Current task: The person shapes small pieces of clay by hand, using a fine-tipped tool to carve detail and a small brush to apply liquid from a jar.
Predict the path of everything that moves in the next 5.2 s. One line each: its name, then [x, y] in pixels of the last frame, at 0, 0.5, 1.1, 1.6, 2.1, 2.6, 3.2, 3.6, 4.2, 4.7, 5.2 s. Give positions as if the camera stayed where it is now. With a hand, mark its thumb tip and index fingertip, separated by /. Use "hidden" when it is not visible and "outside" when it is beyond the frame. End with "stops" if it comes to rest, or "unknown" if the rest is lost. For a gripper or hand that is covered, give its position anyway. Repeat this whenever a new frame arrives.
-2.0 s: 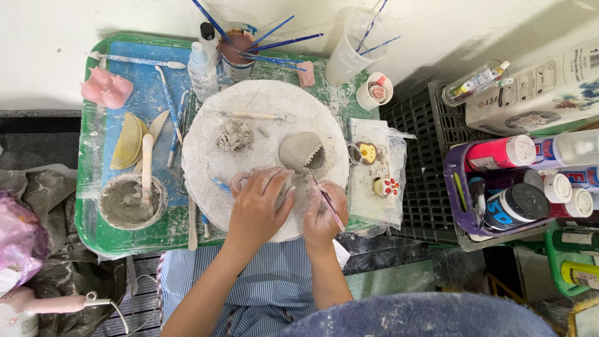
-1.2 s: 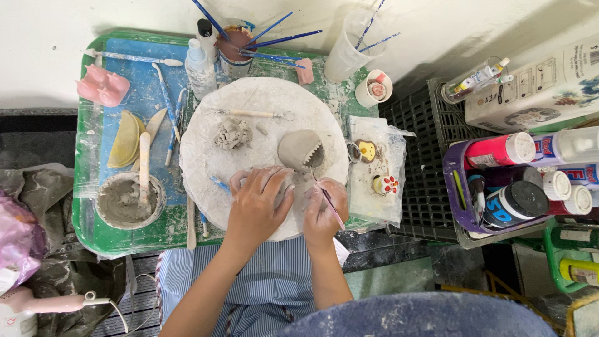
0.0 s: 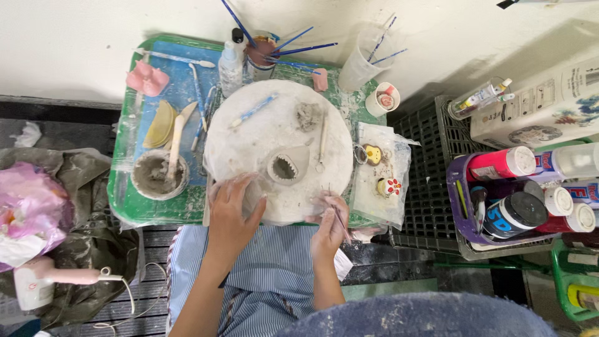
lump of grey clay: [308, 116] [308, 116] [308, 116] [308, 116] [308, 116] [308, 116] [284, 93] [276, 90] [243, 92] [241, 197] [289, 209]
pink fine-tipped carving tool: [339, 216] [328, 249] [345, 222] [353, 215] [357, 199] [336, 175] [342, 152] stops
blue plastic sculpting tool: [255, 110] [255, 110] [255, 110] [255, 110] [255, 110] [230, 142] hidden hidden hidden [223, 147] [243, 131]
left hand: [262, 199]/[253, 177] [251, 212]/[246, 208] [268, 220]/[269, 209] [263, 219]/[264, 206] [246, 200]/[241, 184] [232, 157]/[218, 133] [296, 136]/[298, 105] [277, 110]/[282, 99] [247, 109]/[245, 104] [235, 177]/[243, 154] [239, 140]/[241, 127]
right hand: [330, 209]/[330, 197] [347, 223]/[330, 222] [336, 217]/[333, 208] [343, 216]/[345, 196] [342, 189]/[352, 168] [338, 184]/[343, 172] [349, 135]/[348, 124] [374, 163]/[372, 156] [346, 177]/[351, 169] [260, 170]/[258, 174] [281, 182]/[281, 202]

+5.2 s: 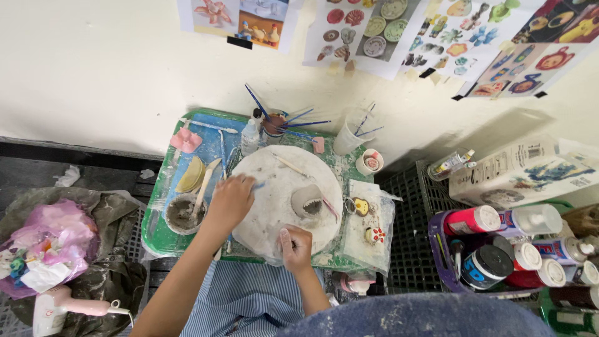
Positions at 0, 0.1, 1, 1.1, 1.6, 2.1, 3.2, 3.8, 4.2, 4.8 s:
lump of grey clay: [289, 242] [290, 242] [291, 244] [291, 243] [291, 242] [292, 241] [278, 239] [314, 235] [320, 220] [296, 235]
blue plastic sculpting tool: [256, 186] [274, 168] [243, 170] stops
left hand: [252, 193]/[254, 183] [266, 175]/[270, 166] [268, 165]/[269, 160] [263, 170]/[266, 165] [256, 182]/[258, 180] [269, 185]/[273, 179] [283, 258]/[285, 247] [293, 259]/[302, 238] [287, 245]/[288, 225] [289, 241]/[291, 222]
right hand: [284, 229]/[283, 247] [284, 230]/[285, 246] [284, 232]/[285, 245] [284, 233]/[285, 247] [284, 234]/[285, 245] [283, 233]/[285, 244] [297, 226]/[280, 228] [329, 218]/[316, 235] [335, 209]/[321, 216] [304, 238]/[306, 231]

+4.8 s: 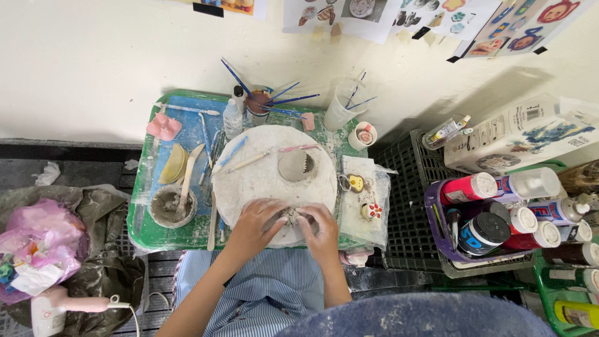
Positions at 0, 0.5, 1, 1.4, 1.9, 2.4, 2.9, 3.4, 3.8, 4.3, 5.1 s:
lump of grey clay: [291, 216] [288, 214] [283, 215] [288, 213] [281, 222] [246, 194] [253, 210] [228, 200] [250, 208] [228, 211] [229, 216]
left hand: [284, 222]/[284, 203] [279, 234]/[273, 217] [272, 237]/[268, 229] [290, 221]/[280, 210] [285, 238]/[284, 211] [258, 201]/[247, 182] [267, 216]/[257, 192] [239, 194]/[242, 196] [251, 213]/[253, 196] [234, 216]/[234, 198] [230, 220]/[227, 205]
right hand: [299, 218]/[301, 210] [303, 219]/[305, 211] [301, 216]/[297, 211] [296, 206]/[293, 199] [297, 201]/[301, 198] [296, 220]/[297, 216] [295, 223]/[299, 218] [297, 218]/[300, 213] [276, 214]/[279, 209] [247, 223]/[237, 213] [261, 278]/[256, 266]

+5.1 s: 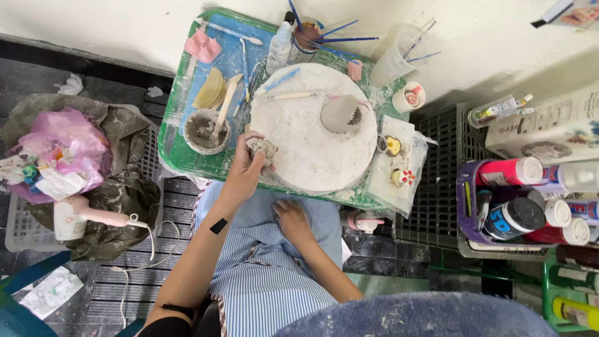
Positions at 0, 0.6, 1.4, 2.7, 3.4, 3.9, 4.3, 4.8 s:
lump of grey clay: [262, 149] [273, 153] [266, 141] [281, 125] [268, 141] [268, 139] [263, 130] [289, 139]
small clear spray bottle: [279, 50] [279, 50] [279, 50] [279, 50] [279, 50] [278, 25] [358, 109] [305, 151]
left hand: [262, 153]/[262, 137] [270, 157]/[274, 136] [267, 147]/[269, 131] [282, 124]/[286, 111] [272, 147]/[275, 129] [267, 142]/[268, 128] [249, 118]/[264, 110] [278, 123]/[294, 119]
right hand: [278, 219]/[275, 207] [279, 220]/[278, 216] [305, 140]/[310, 129] [302, 178]/[303, 169] [277, 151]/[285, 137] [264, 38]/[289, 12] [332, 95]/[357, 78] [299, 161]/[298, 132]

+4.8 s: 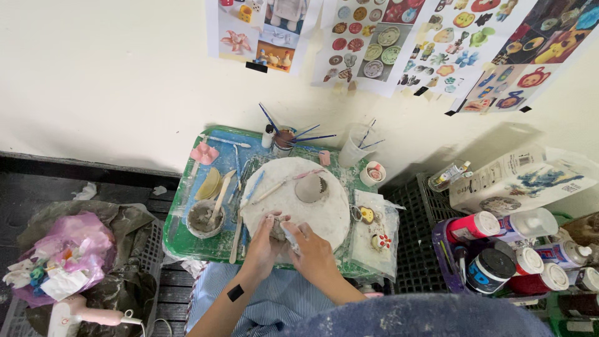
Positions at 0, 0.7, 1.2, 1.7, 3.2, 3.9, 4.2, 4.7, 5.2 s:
lump of grey clay: [279, 229] [266, 232] [256, 219] [281, 231] [244, 244] [253, 235] [261, 238] [260, 237] [267, 237]
small clear spray bottle: [292, 238] [284, 239] [283, 193] [279, 194] [274, 186] [269, 239] [278, 235] [279, 242] [282, 243]
left hand: [268, 217]/[281, 212] [259, 211]/[265, 227] [254, 228]/[255, 211] [280, 240]/[283, 226] [241, 238]/[246, 221] [237, 224]/[255, 213] [247, 227]/[269, 219] [244, 220]/[260, 225] [252, 220]/[269, 217]
right hand: [289, 247]/[285, 223] [276, 245]/[284, 220] [273, 201]/[295, 180] [279, 245]/[286, 216] [263, 193]/[282, 162] [271, 245]/[260, 225] [278, 241]/[268, 221] [276, 249]/[273, 227] [280, 248]/[280, 225]

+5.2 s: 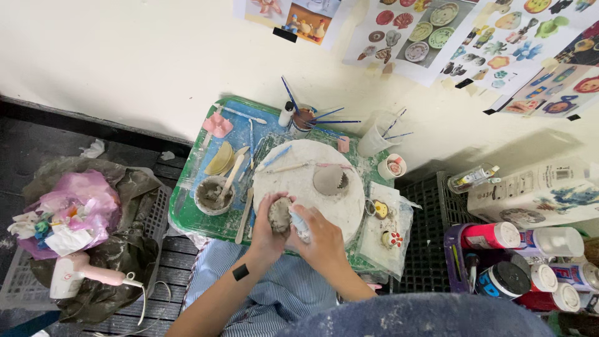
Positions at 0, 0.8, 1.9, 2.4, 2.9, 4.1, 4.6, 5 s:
lump of grey clay: [280, 215] [272, 219] [243, 253] [251, 250] [290, 237] [261, 224] [296, 234] [310, 239]
small clear spray bottle: [299, 225] [319, 204] [316, 198] stops
left hand: [267, 196]/[284, 195] [266, 205]/[280, 198] [240, 241]/[249, 228] [250, 240]/[259, 227] [275, 222]/[299, 218] [270, 220]/[270, 215] [274, 222]/[299, 216] [303, 250]/[304, 229]
right hand: [293, 228]/[297, 206] [304, 207]/[328, 184] [270, 273]/[270, 268] [271, 281]/[269, 269] [287, 249]/[304, 226] [324, 248]/[336, 222] [297, 254]/[311, 231] [307, 246]/[313, 225]

